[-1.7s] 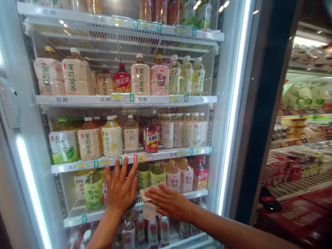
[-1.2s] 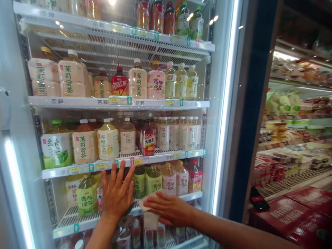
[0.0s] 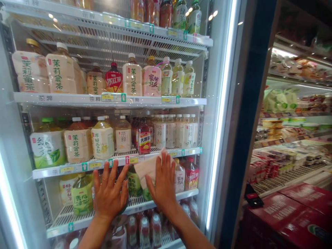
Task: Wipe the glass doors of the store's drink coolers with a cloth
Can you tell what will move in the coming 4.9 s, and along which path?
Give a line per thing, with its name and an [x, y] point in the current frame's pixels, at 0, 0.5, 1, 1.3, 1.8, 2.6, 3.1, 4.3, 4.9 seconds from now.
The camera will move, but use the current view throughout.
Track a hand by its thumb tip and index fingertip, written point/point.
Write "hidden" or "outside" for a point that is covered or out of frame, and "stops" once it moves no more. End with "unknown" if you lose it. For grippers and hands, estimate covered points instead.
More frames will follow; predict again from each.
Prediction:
white cloth: [149, 169] [146, 169] [148, 183] [142, 155] [117, 110] [107, 127] [146, 124] [156, 61] [69, 100]
left hand: [128, 181]/[127, 167] [127, 181]/[127, 167] [127, 182]/[127, 167] [121, 188]/[120, 171] [87, 159]/[84, 136] [85, 148]/[77, 123] [129, 127]/[133, 102] [119, 104]/[122, 77] [50, 111]/[31, 73]
right hand: [149, 177]/[159, 160] [145, 177]/[155, 161] [147, 189]/[155, 173] [144, 165]/[151, 148] [117, 124]/[123, 101] [111, 137]/[106, 112] [149, 131]/[146, 105] [152, 78]/[159, 47] [78, 117]/[63, 85]

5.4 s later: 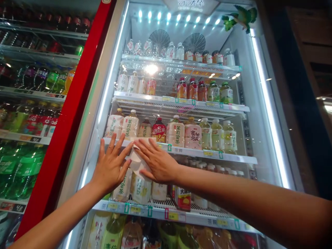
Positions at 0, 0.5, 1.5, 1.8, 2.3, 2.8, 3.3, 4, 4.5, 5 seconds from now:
white cloth: [139, 158] [175, 178] [225, 169] [224, 160] [204, 185] [192, 189] [193, 215] [192, 237] [202, 212] [226, 215]
left hand: [132, 161]/[134, 142] [157, 166]/[163, 147] [193, 170]/[201, 153] [187, 178]/[197, 160] [179, 200]/[184, 181] [169, 207]/[173, 188] [164, 228]/[166, 207] outside/[164, 227] outside/[169, 227] [201, 228]/[209, 207]
right hand: [139, 167]/[135, 143] [175, 194]/[168, 167] [221, 177]/[237, 156] [217, 169]/[236, 150] [196, 194]/[215, 177] [186, 202]/[202, 183] [188, 228]/[202, 207] [185, 248]/[201, 225] [196, 225]/[214, 204] [217, 226]/[238, 209]

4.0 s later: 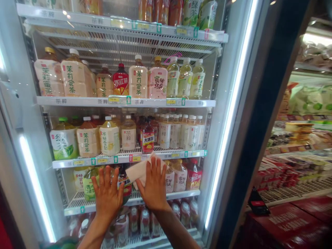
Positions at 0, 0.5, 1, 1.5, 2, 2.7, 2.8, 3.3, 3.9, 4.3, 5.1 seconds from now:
white cloth: [142, 170] [151, 153] [169, 151] [177, 172] [160, 155] [143, 165] [143, 190] [140, 132] [134, 147] [114, 179] [89, 189]
left hand: [121, 182]/[116, 170] [124, 182]/[120, 169] [149, 164]/[152, 149] [155, 161]/[159, 145] [133, 163]/[131, 149] [125, 170]/[124, 157] [125, 170]/[124, 157] [125, 170]/[124, 158] [120, 171]/[118, 157] [80, 160]/[72, 144] [62, 157]/[50, 140]
right hand: [138, 177]/[148, 162] [146, 162]/[160, 146] [163, 160]/[179, 145] [171, 177]/[185, 164] [155, 163]/[168, 147] [142, 173]/[148, 158] [142, 195]/[146, 181] [136, 140]/[148, 120] [134, 158]/[137, 140] [117, 182]/[110, 169] [93, 193]/[80, 183]

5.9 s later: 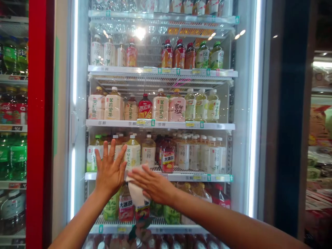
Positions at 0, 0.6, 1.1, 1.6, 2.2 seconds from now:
white cloth: [137, 187] [175, 190] [201, 141] [213, 158] [207, 227]
left hand: [125, 161]/[125, 146] [164, 166]/[169, 151] [185, 165]/[193, 150] [191, 172]/[200, 158] [184, 183]/[192, 169]
right hand: [140, 192]/[130, 180] [175, 196]/[173, 179] [200, 148]/[210, 129] [213, 168]/[223, 151] [209, 231]/[211, 212]

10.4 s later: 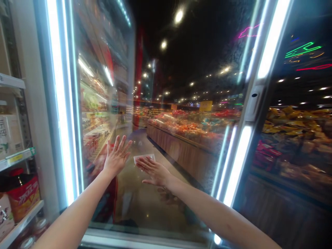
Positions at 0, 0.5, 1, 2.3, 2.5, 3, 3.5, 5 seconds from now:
white cloth: [144, 160] [176, 141] [208, 137] [180, 156] [172, 133] [158, 132] [151, 131] [177, 160]
glass cooler door: [156, 99] [156, 97] hidden [157, 96] [155, 95] [153, 96] [153, 96] [161, 94]
left hand: [128, 152]/[131, 141] [153, 152]/[159, 141] unknown
right hand: [140, 177]/[135, 158] [159, 157]/[167, 140] [184, 152]/[199, 134] [161, 164]/[173, 150] [151, 146]/[166, 130] [140, 145]/[151, 130] [135, 143]/[143, 129] [163, 164]/[171, 150]

